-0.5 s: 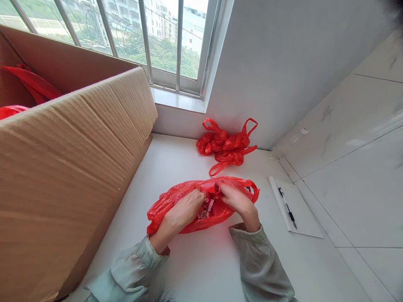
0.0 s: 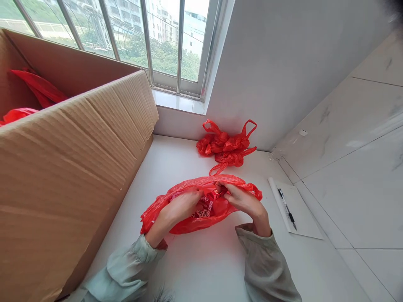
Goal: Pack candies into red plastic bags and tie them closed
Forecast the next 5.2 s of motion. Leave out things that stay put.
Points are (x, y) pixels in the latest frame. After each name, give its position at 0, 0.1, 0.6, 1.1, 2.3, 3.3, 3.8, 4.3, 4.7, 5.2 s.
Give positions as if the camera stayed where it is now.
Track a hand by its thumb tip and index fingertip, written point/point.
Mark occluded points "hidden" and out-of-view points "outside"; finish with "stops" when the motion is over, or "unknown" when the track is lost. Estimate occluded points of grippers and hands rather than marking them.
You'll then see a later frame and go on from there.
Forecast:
red plastic bag with candies: (200, 210) (200, 210) (199, 212) (200, 213) (206, 209) (212, 212) (216, 211) (212, 209) (218, 212) (231, 228)
small red and gold candy packet: hidden hidden (212, 190) (211, 192) hidden (215, 202) (229, 200) (222, 198) (226, 199) (238, 221)
right hand: (226, 195)/(220, 195) (226, 197)/(220, 195) (216, 197)/(219, 196) (211, 190)/(213, 193) (210, 187)/(206, 185) (274, 173)/(272, 166) (267, 176)/(264, 164) (279, 185)/(278, 169) (283, 187)/(281, 171) (293, 185)/(290, 185)

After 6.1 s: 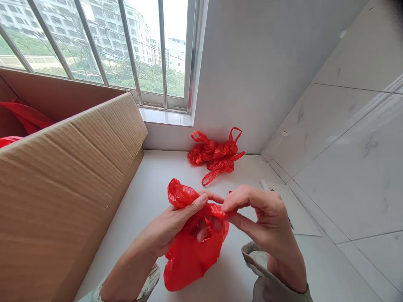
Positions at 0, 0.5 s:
red plastic bag with candies: (192, 245) (202, 234)
left hand: (210, 193)/(217, 213) (204, 223)/(209, 224)
right hand: (223, 213)/(220, 216) (214, 190)/(196, 202)

